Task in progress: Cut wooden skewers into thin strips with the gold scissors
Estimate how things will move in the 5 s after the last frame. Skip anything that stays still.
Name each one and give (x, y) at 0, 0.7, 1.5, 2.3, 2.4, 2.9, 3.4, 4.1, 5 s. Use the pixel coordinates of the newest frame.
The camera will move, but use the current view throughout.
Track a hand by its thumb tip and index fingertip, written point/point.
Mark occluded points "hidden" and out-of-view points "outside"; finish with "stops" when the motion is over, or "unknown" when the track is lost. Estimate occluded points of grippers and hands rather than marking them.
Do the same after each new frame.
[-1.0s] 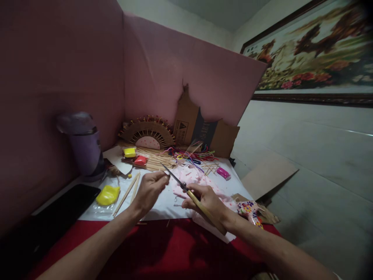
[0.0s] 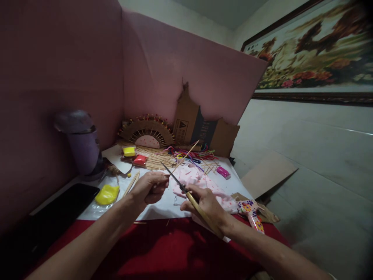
gold-handled scissors: (192, 201) (193, 198) (205, 197) stops
wooden skewer: (174, 170) (178, 176) (173, 182) (136, 189) (134, 193) (129, 194) (142, 190) (167, 183) (170, 186)
wooden skewer: hidden hidden hidden hidden hidden hidden (152, 149) (180, 148) (173, 154)
left hand: (170, 179)/(166, 185) (174, 180)/(166, 193) (174, 182)/(167, 192) (144, 164)/(142, 171) (145, 168)/(141, 174) (142, 171)/(139, 175) (143, 162)/(142, 168) (170, 170)/(169, 174) (175, 179)/(175, 180)
right hand: (179, 205)/(187, 203) (191, 183)/(191, 184) (182, 181)/(184, 186) (205, 169)/(203, 171) (207, 170)/(204, 171) (186, 160)/(185, 161) (164, 158)/(165, 155) (174, 185)/(173, 185) (175, 197)/(169, 201)

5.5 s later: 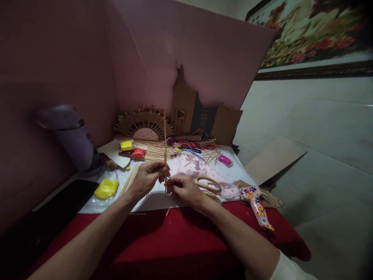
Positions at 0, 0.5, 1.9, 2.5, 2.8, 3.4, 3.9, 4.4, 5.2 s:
wooden skewer: (166, 176) (160, 171) (155, 171) (154, 173) (154, 173) (155, 174) (159, 179) stops
wooden skewer: (166, 150) (151, 143) (142, 148) (141, 152) (142, 153) (144, 154) (148, 158) stops
left hand: (170, 170)/(168, 172) (162, 161)/(161, 163) (149, 151)/(151, 153) (148, 151)/(148, 155) (149, 151)/(149, 155) (150, 152)/(150, 155) (152, 155)/(153, 158) (156, 157)/(156, 163) (151, 153)/(152, 155)
right hand: (172, 188)/(166, 192) (165, 189)/(165, 192) (168, 186)/(163, 191) (166, 197)/(163, 191) (166, 194)/(164, 192) (165, 197)/(165, 195) (167, 187)/(161, 190) stops

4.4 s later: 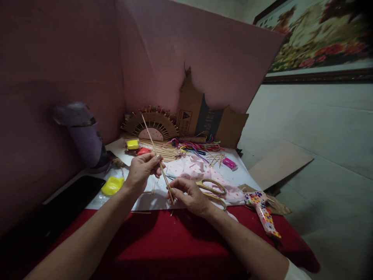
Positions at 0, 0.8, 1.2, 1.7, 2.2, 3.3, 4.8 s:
gold-handled scissors: (204, 189) (204, 189) (204, 189) (188, 182) (196, 189) (209, 190) (201, 193)
wooden skewer: (166, 180) (165, 179) (164, 178) (165, 188) (164, 196) (156, 205) (150, 204)
wooden skewer: (157, 158) (155, 159) (156, 155) (162, 163) (165, 170) (170, 179) (167, 180)
left hand: (163, 157)/(163, 162) (159, 152)/(159, 155) (161, 153)/(162, 157) (164, 157)/(167, 162) (169, 161)/(170, 168) (174, 175)/(175, 182) (174, 176)/(175, 183)
right hand: (170, 190)/(169, 194) (172, 189)/(167, 193) (169, 194)/(167, 197) (190, 190)/(186, 192) (205, 194)/(201, 189) (203, 200)/(198, 190) (189, 203)/(192, 195)

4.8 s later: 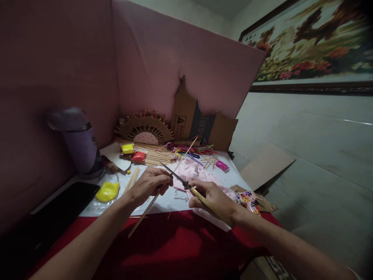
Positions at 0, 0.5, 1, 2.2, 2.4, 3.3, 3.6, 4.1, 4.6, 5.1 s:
gold-handled scissors: (197, 194) (190, 190) (199, 188) stops
wooden skewer: (149, 208) (146, 202) hidden (161, 199) (158, 201) (157, 210) (159, 206) (155, 209) (158, 190) (160, 189)
wooden skewer: (165, 184) (160, 176) (176, 180) (166, 190) (159, 199) (159, 207) (160, 204) (157, 208) (160, 190) (164, 188)
left hand: (172, 179)/(172, 186) (167, 168)/(166, 178) (174, 181)/(168, 193) (176, 178)/(173, 187) (173, 174)/(170, 184) (172, 173)/(174, 183) (175, 175)/(172, 186) (173, 175)/(172, 185) (160, 160)/(162, 164) (161, 161)/(161, 164)
right hand: (186, 204)/(189, 197) (195, 190)/(192, 184) (180, 176)/(182, 176) (181, 171)/(180, 176) (188, 153)/(187, 158) (178, 171)/(178, 174) (179, 172)/(180, 178) (198, 154)/(197, 159) (166, 181)/(165, 193) (163, 188)/(166, 193)

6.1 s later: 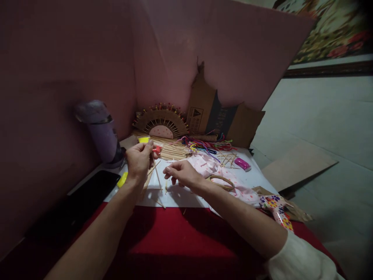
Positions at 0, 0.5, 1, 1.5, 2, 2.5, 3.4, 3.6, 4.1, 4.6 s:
wooden skewer: (167, 179) (193, 169) (191, 172) (192, 169) (200, 165) (200, 163) (192, 170) (189, 170) (184, 168) (186, 168)
wooden skewer: hidden hidden hidden (171, 143) (190, 133) (170, 136) (186, 138) (188, 139) (182, 141) (186, 142)
left hand: (156, 141)/(158, 148) (168, 153)/(167, 155) (174, 150)/(177, 151) (173, 145)/(175, 147) (190, 161)/(192, 164) (188, 174)/(199, 175) (192, 161)/(191, 167) (193, 165)/(191, 172) (190, 168)/(187, 175) (191, 169)/(190, 175)
right hand: (164, 171)/(164, 176) (189, 174)/(190, 181) (188, 174)/(189, 180) (189, 173)/(190, 180) (199, 163)/(195, 172) (196, 172)/(195, 174) (188, 176)/(188, 186) (187, 177)/(186, 186) (188, 185)/(182, 188) (187, 184)/(182, 189)

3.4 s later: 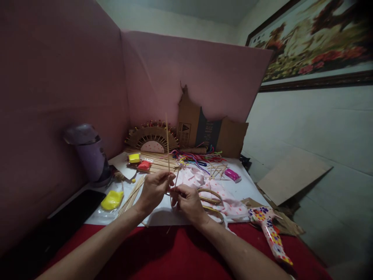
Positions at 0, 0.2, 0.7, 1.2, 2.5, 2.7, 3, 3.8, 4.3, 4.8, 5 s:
wooden skewer: (175, 185) (173, 186) (168, 183) (170, 183) (157, 182) (158, 183) (158, 183) hidden hidden hidden hidden
wooden skewer: (168, 154) (170, 155) (167, 157) (170, 157) (152, 159) (156, 161) (157, 160) (150, 143) (202, 184) (192, 207) (99, 146)
woven twine fan with flowers: (153, 138) (153, 138) (153, 138) (153, 138) (150, 138) (151, 139) (153, 140) (160, 134) (171, 156) (169, 159) (151, 147)
left hand: (174, 176)/(174, 182) (175, 180)/(174, 187) (173, 183)/(171, 190) (173, 185)/(173, 191) (160, 176)/(163, 187) (160, 178)/(163, 189) (159, 179)/(163, 189) (147, 170)/(153, 172) (157, 176)/(165, 165) (150, 174)/(152, 166) (142, 164)/(136, 156)
right hand: (171, 192)/(172, 202) (171, 193)/(170, 203) (173, 201)/(166, 205) (171, 200)/(166, 206) (165, 133)/(164, 128) (163, 133)/(161, 127) (158, 135)/(159, 131) (167, 120)/(170, 122) (184, 142)/(184, 144) (180, 125)/(184, 143) (188, 128)/(189, 147)

